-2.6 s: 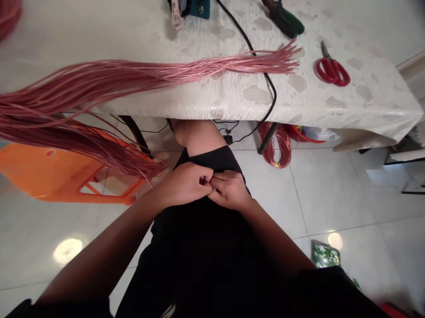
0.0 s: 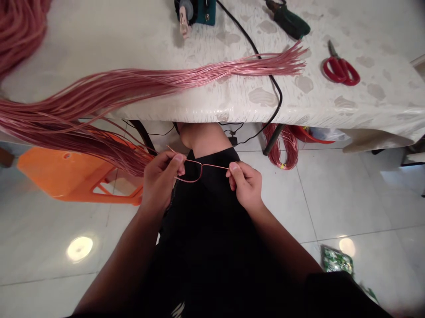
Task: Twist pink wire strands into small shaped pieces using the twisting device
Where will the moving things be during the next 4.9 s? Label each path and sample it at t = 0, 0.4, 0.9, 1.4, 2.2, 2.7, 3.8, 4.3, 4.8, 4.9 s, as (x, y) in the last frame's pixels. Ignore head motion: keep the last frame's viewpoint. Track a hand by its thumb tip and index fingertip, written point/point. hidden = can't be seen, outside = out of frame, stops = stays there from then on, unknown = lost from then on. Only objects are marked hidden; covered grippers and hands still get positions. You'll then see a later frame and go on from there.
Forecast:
single pink wire strand: (201, 166) (219, 166) (222, 170) (216, 180) (219, 183) (215, 184) (158, 171) (146, 179) (202, 203) (206, 199)
left hand: (182, 156)/(186, 161) (215, 168)/(221, 165) (216, 173)/(221, 174) (212, 181)/(212, 185) (216, 185)/(215, 191) (215, 185)/(211, 197) (208, 193)/(197, 196) (211, 196)/(201, 205) (202, 202)/(199, 211) (208, 201)/(203, 212)
right hand: (232, 163)/(229, 179) (225, 169)/(221, 181) (228, 166)/(228, 175) (219, 182)/(216, 177) (222, 180)/(227, 193) (216, 183)/(223, 193) unknown

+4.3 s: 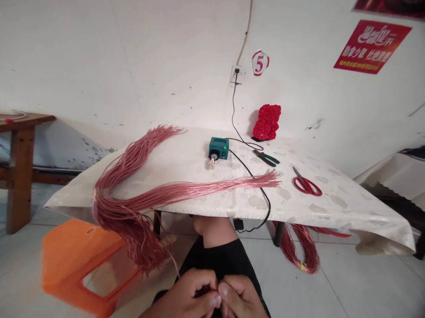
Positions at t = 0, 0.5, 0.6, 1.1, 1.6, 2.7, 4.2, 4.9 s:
single pink wire strand: (177, 268) (220, 301) (222, 298) (224, 276) (228, 290) (222, 279) (230, 273) (226, 281)
left hand: (226, 296)/(215, 309) (221, 298)/(215, 314) (225, 298)/(218, 316) (219, 280)/(217, 295) (226, 290)/(222, 307) (215, 282)/(214, 297) (206, 288)/(203, 302) (194, 298)/outside

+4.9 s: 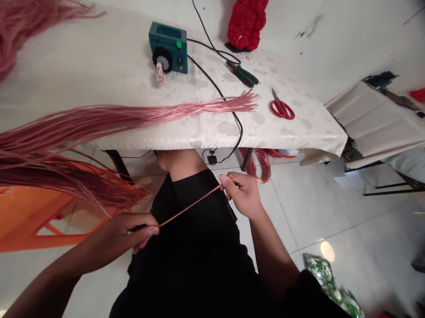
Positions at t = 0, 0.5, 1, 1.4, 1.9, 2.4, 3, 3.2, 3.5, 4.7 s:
single pink wire strand: (189, 208) (183, 211) (184, 212) (194, 212) (190, 213) (195, 207) (196, 207) (193, 211) (195, 218) (196, 216)
left hand: (157, 227)/(146, 243) (151, 226)/(137, 244) (171, 215)/(178, 213) (192, 212)/(186, 223) (186, 220)/(180, 229) (190, 211)/(191, 219) (190, 209)/(193, 215) (192, 212)/(191, 221) (192, 219)/(191, 227) (190, 219)/(190, 223)
right hand: (220, 176)/(224, 196) (218, 187)/(219, 201) (204, 193)/(202, 208) (194, 203)/(203, 217) (198, 207)/(199, 219) (199, 201)/(198, 213) (205, 194)/(200, 202) (194, 213)/(200, 220) (195, 216)/(204, 229) (200, 216)/(199, 219)

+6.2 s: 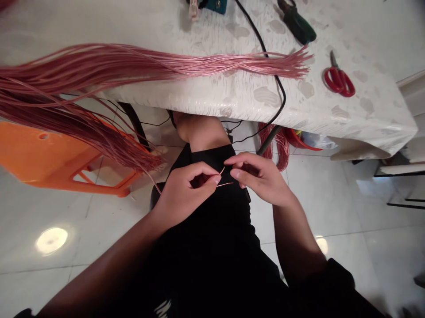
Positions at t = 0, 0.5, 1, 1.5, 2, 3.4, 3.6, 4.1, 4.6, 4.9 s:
single pink wire strand: (221, 184) (223, 184) (224, 184) (222, 183) (223, 185) (226, 188) (227, 186) (229, 178) stops
left hand: (218, 177)/(220, 182) (219, 186)/(220, 189) (218, 185)/(219, 189) (217, 184)/(220, 186) (219, 185)/(219, 188) (222, 186)/(222, 195) (221, 185)/(223, 191) (224, 179)/(225, 182) (224, 181)/(223, 189) (223, 179)/(224, 187)
right hand: (231, 173)/(225, 166) (232, 182)/(216, 179) (237, 181)/(230, 186) (235, 182)/(228, 186) (234, 185)/(233, 192) (236, 186)/(236, 193) (238, 185)/(240, 192) (237, 179)/(238, 186) (238, 182)/(240, 188) (240, 180)/(243, 187)

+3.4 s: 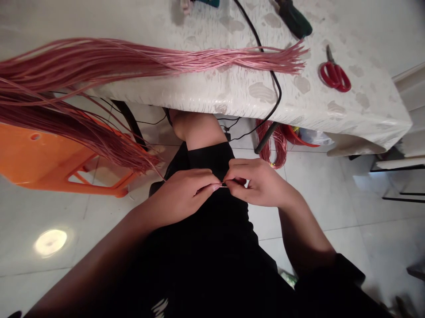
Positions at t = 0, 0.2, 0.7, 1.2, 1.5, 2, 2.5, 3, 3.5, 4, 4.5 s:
single pink wire strand: (222, 185) (223, 184) (225, 176) (226, 178) (226, 177) (222, 166) (224, 168) (226, 170) (226, 175) stops
left hand: (218, 184)/(218, 193) (217, 183)/(219, 189) (220, 177)/(222, 179) (220, 179)/(219, 186) (219, 177)/(220, 185) (215, 166)/(217, 175) (218, 169)/(220, 179) (222, 173)/(222, 181) (221, 177)/(219, 186) (222, 180)/(223, 180) (219, 176)/(220, 180)
right hand: (233, 184)/(232, 190) (234, 182)/(237, 189) (233, 177)/(234, 183) (234, 179)/(236, 185) (236, 178)/(239, 184) (228, 175)/(226, 174) (231, 173)/(228, 177) (231, 172)/(230, 176) (229, 169)/(237, 182) (225, 171)/(235, 186) (231, 168)/(232, 181)

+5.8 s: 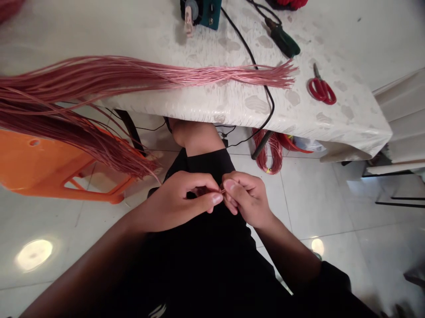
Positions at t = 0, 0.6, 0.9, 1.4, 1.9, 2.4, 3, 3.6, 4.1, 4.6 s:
single pink wire strand: (222, 192) (222, 194) (224, 193) (220, 190) (219, 192) (221, 182) (222, 179) outside outside (142, 3)
left hand: (221, 196)/(218, 207) (221, 197)/(215, 210) (221, 193)/(217, 212) (219, 192)/(216, 203) (213, 191)/(212, 203) (216, 184)/(215, 196) (224, 179)/(219, 192) outside outside outside
right hand: (226, 183)/(231, 203) (226, 183)/(232, 207) (227, 182)/(233, 206) (222, 185)/(229, 207) (222, 182)/(231, 203) (225, 176)/(231, 198) (226, 167)/(231, 193) outside outside (212, 5)/outside

